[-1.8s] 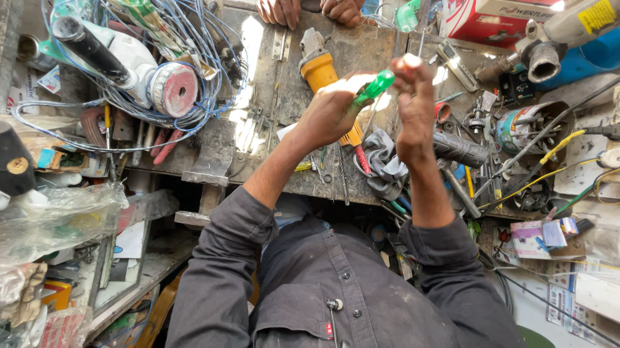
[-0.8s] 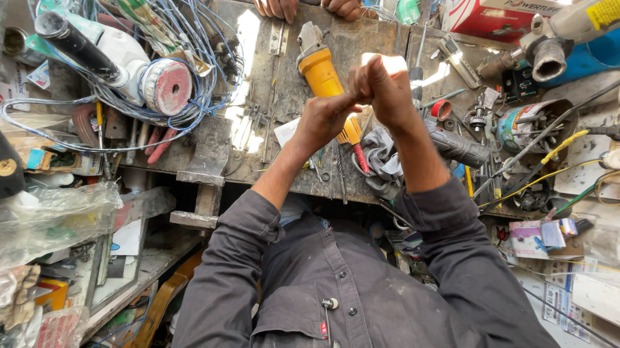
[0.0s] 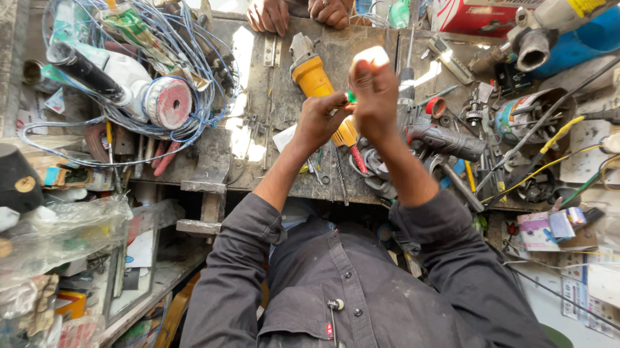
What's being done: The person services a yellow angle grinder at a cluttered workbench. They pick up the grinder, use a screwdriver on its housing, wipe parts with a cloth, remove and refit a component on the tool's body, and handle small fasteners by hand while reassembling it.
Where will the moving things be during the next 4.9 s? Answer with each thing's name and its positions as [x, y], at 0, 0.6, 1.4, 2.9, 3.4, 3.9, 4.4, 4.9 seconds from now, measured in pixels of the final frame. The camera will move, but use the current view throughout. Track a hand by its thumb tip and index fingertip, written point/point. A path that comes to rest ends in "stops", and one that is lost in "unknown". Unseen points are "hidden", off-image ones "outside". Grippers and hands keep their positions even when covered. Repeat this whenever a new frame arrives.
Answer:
left hand: [353, 106]/[349, 101] [348, 109]/[346, 105] [340, 108]/[348, 91] [348, 105]/[347, 101] [341, 108]/[355, 97] [348, 107]/[345, 96] [350, 106]/[348, 102] [348, 113]/[347, 105]
right hand: [361, 62]/[358, 85] [365, 53]/[356, 84] [354, 64]/[348, 81] [351, 51]/[353, 80] [363, 60]/[350, 84] [355, 55]/[352, 70] [366, 47]/[356, 76] [358, 55]/[356, 93]

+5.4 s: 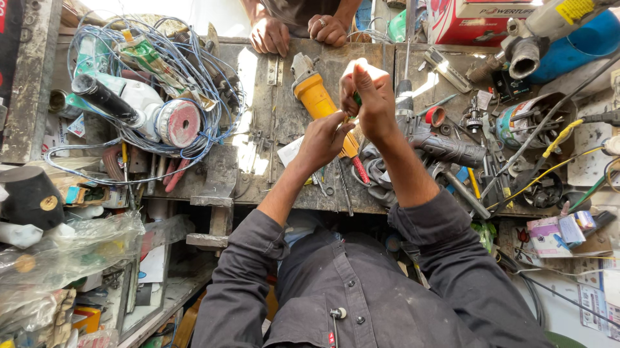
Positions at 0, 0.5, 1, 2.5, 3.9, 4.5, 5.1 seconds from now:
green-handled screwdriver: [356, 102] [318, 102] [292, 101] [284, 119] stops
small dark grinder part: hidden [341, 127] [343, 144] hidden hidden hidden hidden
thin yellow pick tool: [309, 182] [309, 182] [309, 182] [353, 143] hidden hidden hidden
left hand: [353, 125]/[346, 118] [340, 115]/[335, 108] [299, 127]/[289, 124] [338, 141]/[340, 116] [328, 149]/[326, 153] [328, 144]/[323, 149] [323, 153]/[324, 150]
right hand: [362, 65]/[344, 93] [342, 134]/[351, 132] [334, 145]/[337, 140] [361, 147]/[362, 141] [344, 143]/[351, 125] [342, 144]/[350, 124] [340, 147]/[348, 130]

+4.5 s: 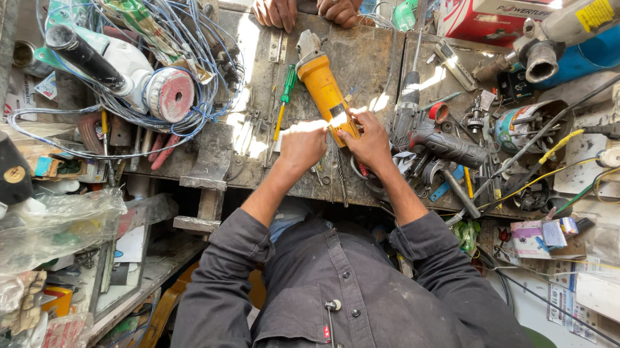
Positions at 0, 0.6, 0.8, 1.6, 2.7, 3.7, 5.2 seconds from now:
left hand: [325, 131]/[319, 135] [318, 140]/[319, 136] [322, 131]/[320, 133] [316, 137]/[318, 128] [317, 121]/[315, 125] [300, 146]/[295, 146] [303, 154]/[298, 143]
right hand: [339, 132]/[349, 111] [337, 135]/[346, 118] [337, 134]/[346, 117] [340, 134]/[348, 117] [358, 115]/[361, 119] [362, 136]/[363, 123] [346, 125]/[357, 132]

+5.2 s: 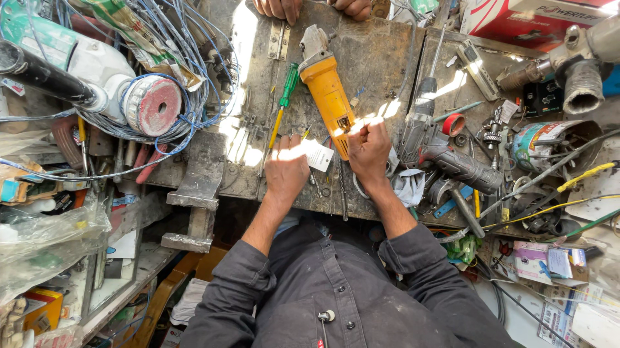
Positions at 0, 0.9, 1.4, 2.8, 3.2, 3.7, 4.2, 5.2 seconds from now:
yellow angle grinder: [328, 93] [328, 93] [326, 90] [314, 111] [314, 123] [317, 130] [311, 132] [313, 138]
small dark grinder part: hidden hidden hidden hidden [350, 165] [352, 171] [349, 181] [344, 196]
left hand: [303, 154]/[298, 143] [292, 142]/[291, 125] [339, 140]/[338, 130] [284, 91]/[320, 78] [288, 112]/[325, 85] [302, 127]/[339, 100] [285, 125]/[327, 95] [268, 124]/[334, 104]
right hand: [351, 126]/[362, 133] [382, 175]/[383, 177] [403, 177]/[403, 170] [356, 168]/[366, 159] [353, 170]/[355, 161] [351, 171]/[356, 170] [345, 178]/[355, 177] [353, 191]/[359, 191]

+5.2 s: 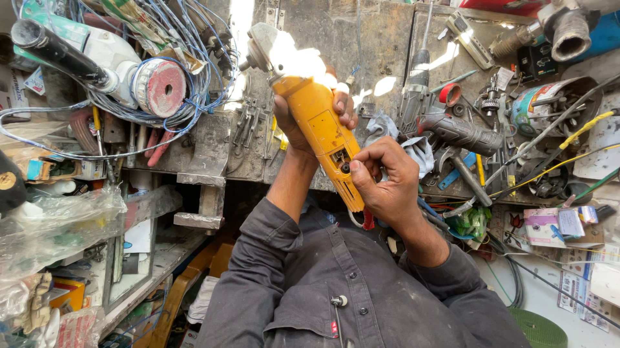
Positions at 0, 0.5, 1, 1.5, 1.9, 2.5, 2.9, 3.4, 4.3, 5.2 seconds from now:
yellow angle grinder: [311, 110] [312, 109] [308, 104] [290, 83] [297, 95] [300, 95] [274, 100] [291, 97] [296, 99] [281, 104]
grey power cord: hidden hidden hidden hidden hidden hidden outside outside [556, 102] [533, 93]
left hand: [268, 102]/[330, 80] [268, 99]/[330, 79] [269, 96]/[311, 70] [283, 72]/[293, 53] [289, 73]/[305, 69] [309, 74]/[309, 62] [268, 76]/[276, 63] [279, 67]/[295, 70] [298, 83]/[303, 73] [282, 80]/[287, 79]
right hand: [354, 161]/[360, 161] [363, 162]/[368, 160] [396, 147]/[398, 148] [425, 136]/[424, 136] [420, 133]/[420, 135] [448, 123]/[448, 124] [475, 82]/[476, 72] outside outside [565, 82]/[567, 84]

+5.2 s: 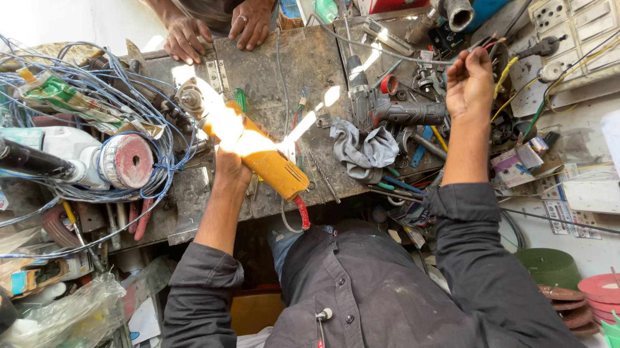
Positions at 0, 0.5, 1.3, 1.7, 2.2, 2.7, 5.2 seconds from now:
yellow angle grinder: [246, 141] [243, 145] [237, 149] [234, 149] [235, 148] [234, 148] [250, 141]
grey power cord: [455, 63] [467, 35] [495, 37] [491, 33] [493, 28] hidden hidden
left hand: [240, 120]/[244, 118] [237, 125]/[242, 121] [233, 132]/[238, 126] [230, 133]/[235, 126] [234, 134]/[237, 127] [232, 136]/[235, 128] [238, 125]/[249, 119]
right hand: [476, 47]/[478, 47] [511, 5]/[503, 4] [552, 8]/[535, 8] [553, 9]/[536, 3] outside unknown

